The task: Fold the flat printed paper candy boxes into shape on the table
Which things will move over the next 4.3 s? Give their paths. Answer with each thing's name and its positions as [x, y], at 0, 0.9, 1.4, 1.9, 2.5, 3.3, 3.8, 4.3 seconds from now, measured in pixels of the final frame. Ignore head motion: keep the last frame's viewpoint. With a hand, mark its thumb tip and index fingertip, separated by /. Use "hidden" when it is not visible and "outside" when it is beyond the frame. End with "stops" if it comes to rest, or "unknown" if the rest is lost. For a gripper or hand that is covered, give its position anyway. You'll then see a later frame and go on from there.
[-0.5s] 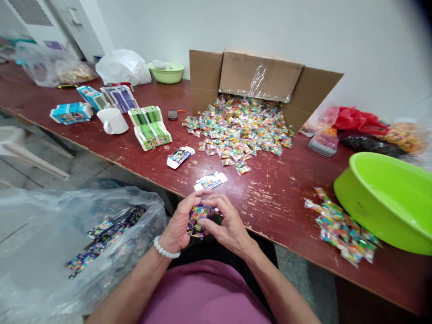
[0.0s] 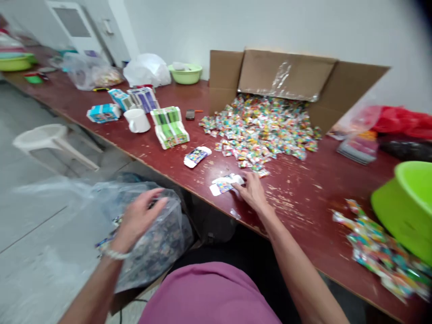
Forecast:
purple printed candy box: [226, 184] [221, 216] [217, 206] [227, 204] [222, 221] [224, 222] [225, 220] [225, 213]
left hand: [171, 200]/[167, 192] [231, 227]/[241, 235] [234, 214]/[233, 212] [229, 207]/[221, 188] [226, 204]/[220, 190] [221, 194]/[237, 200] [225, 195]/[237, 198] [228, 193]/[232, 190]
right hand: [235, 184]/[240, 176] [234, 193]/[235, 186] [229, 201]/[226, 206] [235, 198]/[234, 190] [233, 202]/[232, 202] [231, 201]/[232, 206] [229, 202]/[227, 202] [235, 199]/[228, 194]

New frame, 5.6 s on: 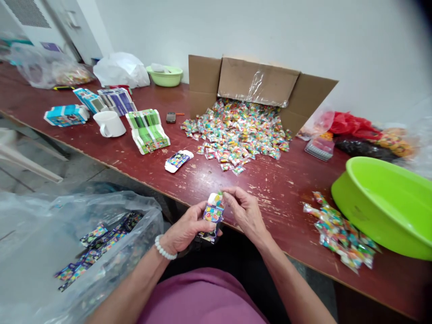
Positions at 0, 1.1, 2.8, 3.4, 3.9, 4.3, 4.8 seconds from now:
purple printed candy box: [179, 160] [179, 160] [179, 160] [182, 156] [216, 201] [209, 227] [210, 214]
left hand: [219, 227]/[222, 208] [207, 196]/[216, 205] unknown
right hand: [224, 195]/[220, 193] [213, 210]/[212, 210] [236, 194]/[234, 192] [236, 195]/[233, 194] [231, 194]/[228, 189] [219, 204]/[214, 198] [221, 203]/[219, 212]

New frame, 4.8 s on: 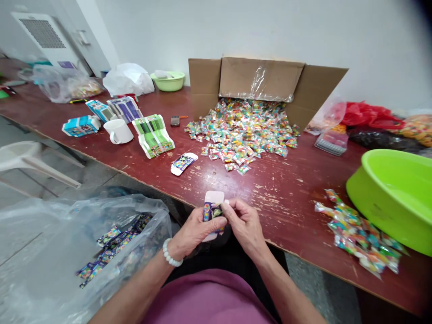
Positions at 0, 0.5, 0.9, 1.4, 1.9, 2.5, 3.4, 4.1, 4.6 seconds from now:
purple printed candy box: [213, 216] [218, 217] [216, 226] [212, 226] [214, 223] [218, 221] [209, 206] [221, 223] [218, 227]
clear-wrapped colorful candy: [242, 169] [242, 169] [242, 169] [242, 169] [242, 169] [242, 169] [233, 196] hidden hidden
left hand: [227, 219]/[224, 216] [219, 214]/[216, 198] [217, 214]/[216, 206] [209, 200]/[224, 203] [210, 200]/[226, 216] [223, 215]/[225, 206] [212, 210]/[208, 200] [231, 230]/[231, 209] [222, 206]/[229, 212]
right hand: [224, 204]/[223, 213] [227, 204]/[225, 201] [224, 207]/[224, 202] [222, 209]/[221, 213] [219, 206]/[220, 207] [225, 194]/[223, 197] [236, 193]/[237, 188] [230, 204]/[227, 205] [223, 212]/[222, 208]

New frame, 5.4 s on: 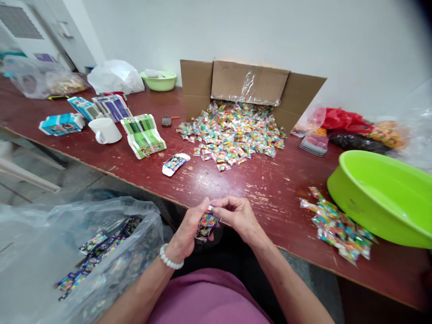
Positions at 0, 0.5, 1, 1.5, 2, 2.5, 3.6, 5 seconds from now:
purple printed candy box: [207, 225] [192, 220] hidden hidden hidden hidden hidden hidden
purple printed candy box: [175, 163] [175, 163] [175, 163] [178, 163] [176, 161] [179, 167] [199, 219] [201, 228]
left hand: [208, 200]/[220, 204] [195, 199]/[202, 192] unknown
right hand: [211, 209]/[211, 212] [192, 237]/[194, 202] [215, 199]/[220, 182] [226, 196]/[225, 193] [226, 195]/[224, 193] [226, 195]/[225, 193] [209, 209]/[205, 210] [211, 210]/[209, 214]

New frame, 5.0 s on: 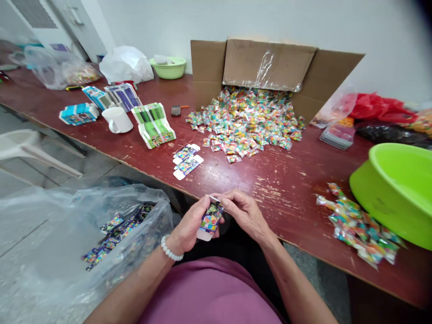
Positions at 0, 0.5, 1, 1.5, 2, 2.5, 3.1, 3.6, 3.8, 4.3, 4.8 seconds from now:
purple printed candy box: [211, 219] [212, 216] [212, 200] [201, 185] [215, 189] [221, 205] [218, 202] [222, 201] [221, 203] [218, 209] [218, 212]
clear-wrapped colorful candy: [234, 158] [234, 158] [234, 158] [235, 153] [233, 179] [227, 186] [224, 188] [230, 192] hidden hidden hidden
left hand: [212, 195]/[223, 200] [211, 192]/[226, 205] [212, 184]/[218, 184] [206, 182]/[200, 172] [211, 195]/[203, 187] [223, 214]/[228, 197] [223, 207]/[225, 192] [223, 210]/[229, 192] [225, 211]/[230, 191] [219, 191]/[225, 196] [218, 186]/[226, 195]
right hand: [221, 201]/[218, 205] [219, 200]/[219, 201] [221, 181]/[217, 182] [235, 159]/[231, 158] [234, 175]/[234, 176] [229, 181]/[229, 183] [228, 186]/[227, 190] [234, 189]/[232, 192] [230, 194]/[227, 197] [225, 194]/[223, 192] [228, 201]/[223, 202]

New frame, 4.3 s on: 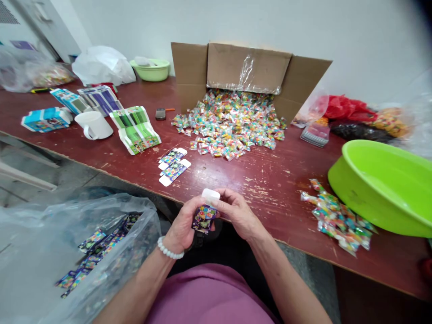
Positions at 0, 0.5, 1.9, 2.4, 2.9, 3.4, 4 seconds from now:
purple printed candy box: [205, 217] [205, 221] [190, 212] hidden hidden hidden hidden
purple printed candy box: [174, 171] [174, 171] [174, 171] [174, 171] [177, 170] [191, 171] [209, 212]
left hand: [207, 197]/[213, 202] [204, 193]/[214, 201] [187, 189]/[197, 189] [137, 203]/[135, 194] [170, 176]/[163, 176] [189, 176]/[181, 175] [212, 227]/[212, 216]
right hand: [212, 201]/[211, 197] [216, 207]/[210, 209] [189, 226]/[189, 196] [221, 188]/[223, 179] [220, 192]/[219, 186] [218, 195]/[217, 187] [217, 198]/[216, 192]

